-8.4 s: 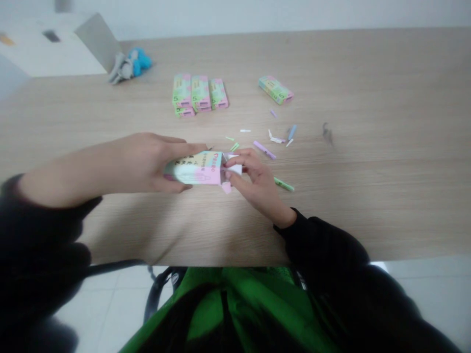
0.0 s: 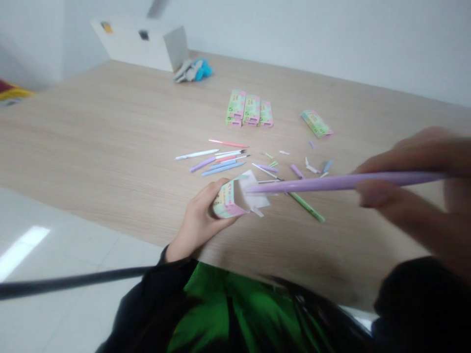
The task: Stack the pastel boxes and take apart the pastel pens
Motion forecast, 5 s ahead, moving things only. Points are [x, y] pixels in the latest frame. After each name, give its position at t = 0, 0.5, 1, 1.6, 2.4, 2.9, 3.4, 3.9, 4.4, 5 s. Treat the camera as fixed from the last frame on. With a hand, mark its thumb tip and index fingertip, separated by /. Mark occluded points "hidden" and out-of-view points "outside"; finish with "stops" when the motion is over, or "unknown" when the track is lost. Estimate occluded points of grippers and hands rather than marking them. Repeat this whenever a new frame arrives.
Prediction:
pastel pen box: [231, 198] [224, 202] [162, 186] [181, 187] [168, 172] [150, 140] [165, 141] [187, 154] [202, 164] [186, 157]
white pen: [197, 154] [197, 154] [192, 155] [209, 140] hidden hidden hidden hidden hidden hidden
blue pen: [223, 169] [223, 169] [223, 169] [223, 169] [223, 169] [223, 169] [222, 170] [245, 132] [230, 130] hidden
left hand: [239, 212]/[234, 182] [235, 217]/[227, 183] [178, 201]/[160, 175] [193, 202]/[177, 171] [186, 193]/[171, 170] [173, 155]/[158, 136] [185, 156]/[172, 139] [199, 172]/[189, 144] [212, 184]/[207, 149] [199, 172]/[189, 145]

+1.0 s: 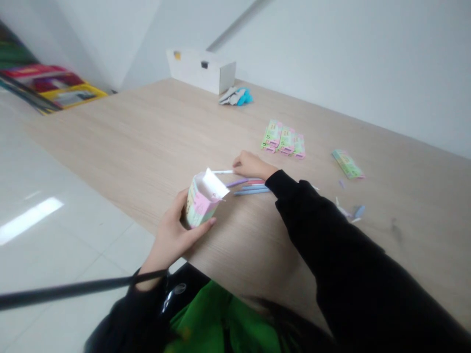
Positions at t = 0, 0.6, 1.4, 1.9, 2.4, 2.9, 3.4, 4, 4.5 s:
pastel pen box: [202, 200] [219, 204] [213, 189] [204, 157] [215, 159] [228, 173] [241, 186] [230, 177] [236, 179]
white pen: [224, 172] [277, 178] hidden hidden hidden hidden hidden hidden hidden
blue pen: [252, 192] [252, 192] [252, 192] [252, 192] [251, 192] [287, 164] [294, 171] hidden hidden
left hand: [214, 217]/[202, 188] [228, 222]/[219, 188] [225, 212]/[215, 187] [220, 174]/[209, 154] [229, 176]/[220, 158] [236, 192]/[232, 164] [247, 207]/[248, 173] [240, 194]/[234, 167] [242, 199]/[238, 169]
right hand: [237, 168]/[233, 168] [281, 177]/[278, 180] [279, 160]/[270, 162] [260, 172]/[252, 173] [262, 189]/[259, 192] [296, 173]/[290, 173] [297, 176]/[311, 180] [279, 127]/[272, 121] [269, 167]/[269, 170]

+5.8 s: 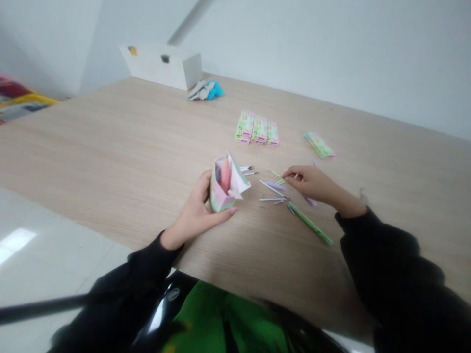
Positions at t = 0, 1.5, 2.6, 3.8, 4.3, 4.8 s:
pastel pen box: [224, 184] [267, 210] [262, 215] [263, 218] [262, 222] [265, 233]
green pen: [310, 224] [343, 203] [296, 181] [334, 232] [292, 224] [324, 243]
left hand: [236, 209]/[227, 178] [275, 230]/[267, 197] [273, 230]/[265, 196] [278, 239]/[272, 202] [277, 241]/[271, 205] [276, 256]/[279, 215]
right hand: [286, 178]/[282, 181] [335, 217]/[327, 220] [284, 209]/[278, 203] [342, 220]/[353, 235] [297, 219]/[292, 226] [330, 212]/[348, 235]

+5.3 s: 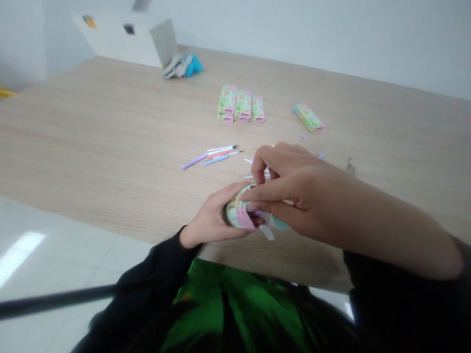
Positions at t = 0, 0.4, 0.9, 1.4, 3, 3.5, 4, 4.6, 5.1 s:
pastel pen box: [241, 210] [242, 206] [242, 204] [238, 203] [193, 177] [235, 190] [236, 193] [240, 194] [232, 196]
left hand: [254, 231]/[259, 191] [254, 228]/[256, 185] [255, 226]/[254, 182] [253, 221]/[253, 182] [212, 183]/[189, 167] [250, 205]/[221, 172] [243, 208]/[223, 179] [244, 204]/[236, 191] [247, 205]/[221, 182]
right hand: [257, 198]/[259, 216] [263, 197]/[260, 209] [266, 208]/[272, 222] [258, 207]/[262, 222] [291, 171]/[290, 167] [240, 206]/[241, 184] [251, 204]/[256, 185] [257, 196]/[246, 189] [249, 197]/[234, 181]

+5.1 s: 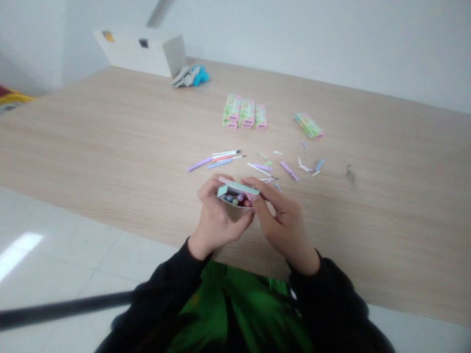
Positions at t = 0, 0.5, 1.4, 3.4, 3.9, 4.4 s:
pastel pen box: [237, 196] [233, 196] [228, 197] [260, 109] stops
left hand: [250, 206]/[228, 182] [258, 204]/[224, 167] [253, 206]/[242, 184] [207, 152]/[215, 134] [248, 126]/[251, 117] [229, 106]/[228, 102]
right hand: [253, 197]/[239, 181] [243, 200]/[231, 180] [246, 205]/[234, 195] [258, 109]/[262, 104] unknown

